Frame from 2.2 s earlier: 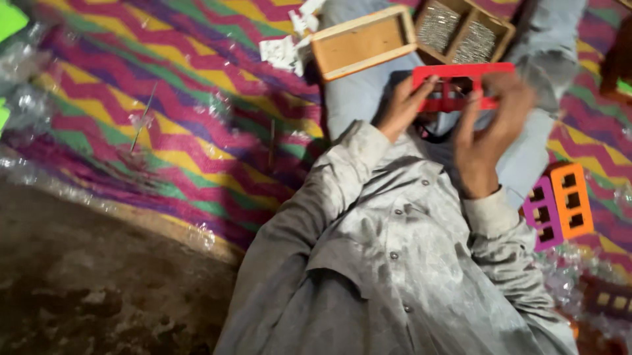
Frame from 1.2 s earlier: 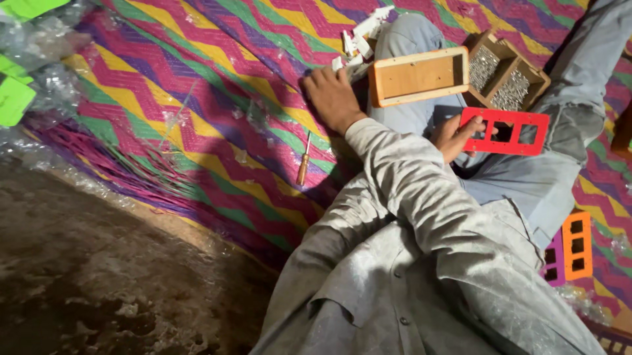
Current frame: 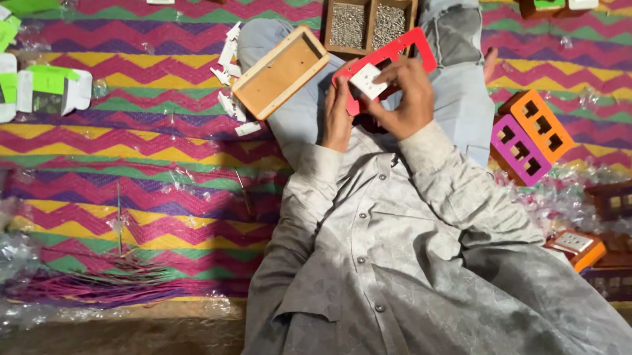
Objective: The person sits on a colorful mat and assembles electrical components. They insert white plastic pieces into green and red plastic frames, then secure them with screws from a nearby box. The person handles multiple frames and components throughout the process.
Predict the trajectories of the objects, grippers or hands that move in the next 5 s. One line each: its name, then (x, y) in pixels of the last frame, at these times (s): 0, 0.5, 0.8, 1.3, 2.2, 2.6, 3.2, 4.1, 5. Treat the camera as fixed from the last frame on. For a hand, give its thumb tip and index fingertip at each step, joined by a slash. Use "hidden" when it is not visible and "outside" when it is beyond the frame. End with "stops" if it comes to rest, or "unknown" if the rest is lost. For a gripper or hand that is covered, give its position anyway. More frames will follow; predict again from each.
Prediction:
red plastic frame with three openings: (385, 69) (383, 64) (381, 72) (371, 79) (382, 84) stops
white square socket module: (368, 82) (358, 86) (355, 88) (341, 94) (351, 98) (354, 98) (355, 100) stops
left hand: (336, 83)/(351, 68) (336, 80)/(351, 65) (337, 79)/(350, 67) (341, 87)/(341, 74) (352, 93)/(351, 76) (354, 94)/(352, 76) (355, 96)/(352, 75) (361, 97)/(358, 76) (360, 97)/(358, 75)
right hand: (364, 93)/(379, 78) (367, 101)/(370, 95) (363, 105)/(357, 94) (396, 18)/(393, 6) unknown

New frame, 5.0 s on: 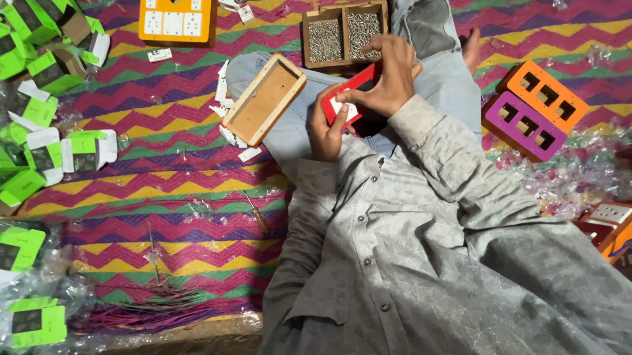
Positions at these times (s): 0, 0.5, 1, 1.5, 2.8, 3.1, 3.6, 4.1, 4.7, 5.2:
red plastic frame with three openings: (359, 87) (378, 74) (381, 78) (336, 71) (311, 76) (307, 76) (311, 72) (304, 72) (303, 73) (299, 75)
white square socket module: (344, 107) (348, 89) (356, 95) (333, 104) (325, 110) (324, 108) (328, 105) (324, 103) stops
left hand: (344, 106)/(338, 87) (354, 102)/(329, 81) (377, 111)/(348, 82) (336, 112)/(325, 95) (298, 113)/(328, 94) (294, 114)/(329, 92) (294, 104)/(333, 89) (290, 102)/(323, 85) (289, 102)/(325, 85) (286, 103)/(320, 86)
right hand: (344, 93)/(372, 50) (414, 31)/(405, 51) (418, 28)/(412, 51) (354, 20)/(346, 26) (331, 49)/(332, 50) (333, 14)/(333, 11) (360, 92)/(358, 85) (344, 101)/(340, 93) (340, 101)/(337, 93) (338, 111)/(337, 96)

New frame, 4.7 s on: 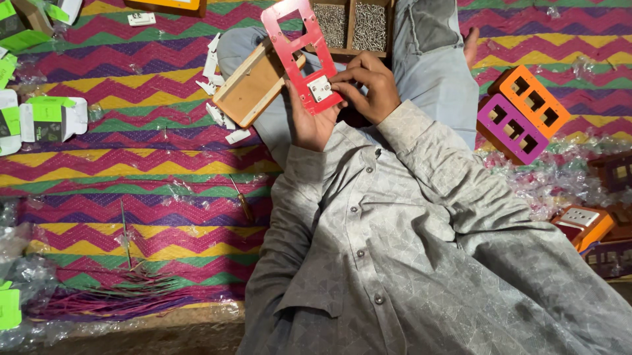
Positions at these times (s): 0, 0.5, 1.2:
right hand: (338, 87)/(336, 78) (335, 97)/(335, 82) (339, 100)/(336, 84)

